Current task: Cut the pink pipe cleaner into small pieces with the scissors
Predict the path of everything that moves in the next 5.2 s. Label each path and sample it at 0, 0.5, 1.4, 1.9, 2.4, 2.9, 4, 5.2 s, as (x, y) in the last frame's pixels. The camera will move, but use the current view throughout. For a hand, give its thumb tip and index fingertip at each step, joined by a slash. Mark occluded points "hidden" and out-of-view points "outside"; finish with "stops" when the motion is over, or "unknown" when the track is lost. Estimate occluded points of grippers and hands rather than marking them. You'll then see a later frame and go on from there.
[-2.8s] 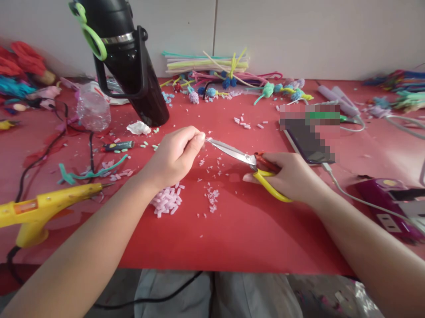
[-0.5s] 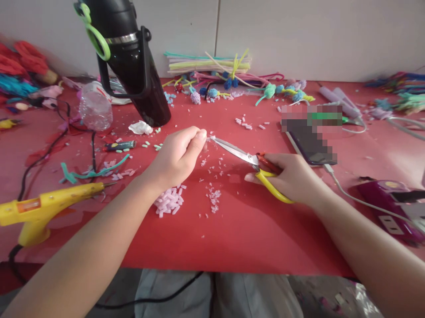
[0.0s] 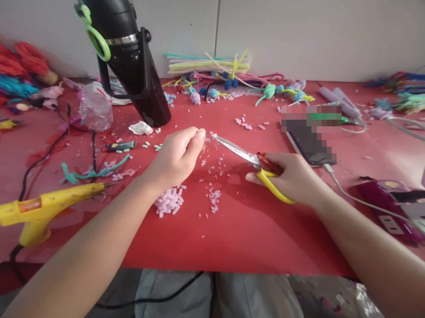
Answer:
scissors with yellow and red handles: (256, 161) (254, 162) (242, 166) (244, 172) stops
left hand: (205, 132)/(198, 153) (207, 133)/(198, 154) (244, 134)/(239, 137) (300, 136)/(296, 139) (299, 136)/(297, 137) (298, 138)/(297, 137) stops
right hand: (245, 178)/(278, 174) (243, 178)/(277, 175) (239, 177)/(262, 175) (241, 174)/(260, 174) (243, 173)/(260, 174) (244, 174)/(258, 173) (244, 173)/(255, 171) (247, 173)/(255, 171)

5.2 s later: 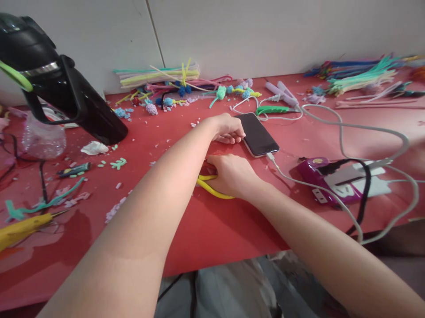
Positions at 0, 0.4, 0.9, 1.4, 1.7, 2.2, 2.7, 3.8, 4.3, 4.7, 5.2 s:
scissors with yellow and red handles: (200, 178) (196, 170) (196, 172) (205, 162) (203, 157) (198, 148) (205, 145) (202, 165) stops
short pink pipe cleaner piece: hidden hidden (197, 129) (153, 108) (160, 165) (182, 182) (182, 178) (141, 156) stops
left hand: (244, 139)/(244, 137) (190, 120)/(187, 117) (193, 132)/(196, 128) (158, 114)/(157, 114) (161, 169)/(155, 165) (180, 183)/(177, 174) (179, 179)/(183, 180) (139, 156)/(137, 173) (137, 154)/(136, 172) stops
right hand: (200, 178)/(210, 174) (194, 182)/(216, 175) (195, 182)/(216, 176) (199, 178)/(222, 174) (188, 178)/(213, 174) (179, 184)/(202, 176) (179, 177)/(206, 174) (191, 181)/(217, 176) (192, 184)/(218, 178) stops

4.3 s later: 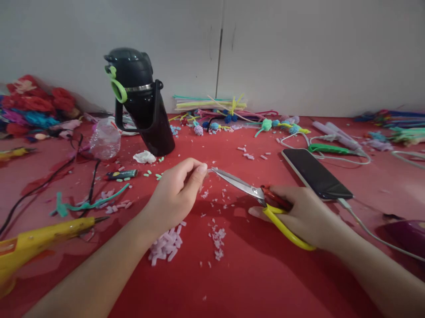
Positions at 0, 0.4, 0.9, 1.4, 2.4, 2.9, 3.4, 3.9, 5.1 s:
right hand: (249, 213)/(280, 213) (250, 212)/(282, 212) (250, 214)/(281, 213) (250, 212)/(284, 214) stops

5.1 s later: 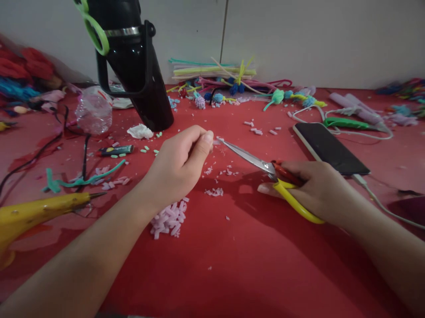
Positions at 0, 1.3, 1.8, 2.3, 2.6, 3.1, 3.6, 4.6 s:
scissors with yellow and red handles: (271, 169) (271, 170) (272, 170) (272, 169) (271, 170) (272, 167) (266, 164) (258, 168)
left hand: (212, 136)/(202, 159) (214, 133)/(200, 160) (213, 135)/(204, 158) (213, 135)/(204, 158) (214, 135)/(206, 157) (211, 138)/(202, 158) (187, 150)/(160, 163) (247, 119)/(242, 122)
right hand: (256, 190)/(294, 189) (254, 191)/(296, 188) (255, 191)/(297, 189) (256, 189)/(296, 188) (255, 192)/(297, 189) (256, 184)/(295, 188) (255, 182)/(292, 185) (255, 182)/(279, 184)

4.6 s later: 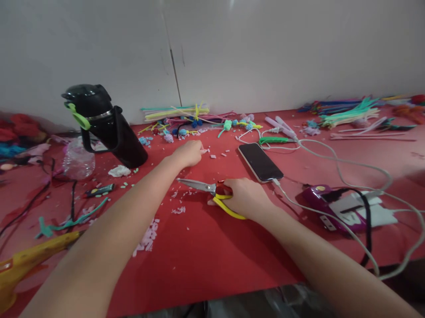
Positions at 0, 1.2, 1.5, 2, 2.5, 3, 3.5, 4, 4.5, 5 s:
scissors with yellow and red handles: (212, 189) (229, 165) (225, 168) (225, 167) (226, 168) (226, 167) (218, 183) (214, 188) stops
short pink pipe cleaner piece: (205, 151) (208, 193) (207, 194) (209, 193) (208, 194) (208, 194) (164, 175) (169, 173) stops
left hand: (204, 152)/(201, 154) (201, 195)/(200, 193) (204, 194)/(203, 196) (205, 194)/(204, 196) (206, 195)/(205, 198) (206, 196)/(206, 199) (163, 174)/(162, 180) (165, 173)/(167, 181) (166, 175)/(168, 180) (165, 175)/(166, 184)
right hand: (209, 200)/(228, 198) (210, 191)/(229, 190) (206, 194)/(225, 192) (207, 194)/(224, 193) (206, 194)/(224, 192) (205, 195)/(226, 191) (207, 200)/(232, 196) (206, 205)/(228, 201) stops

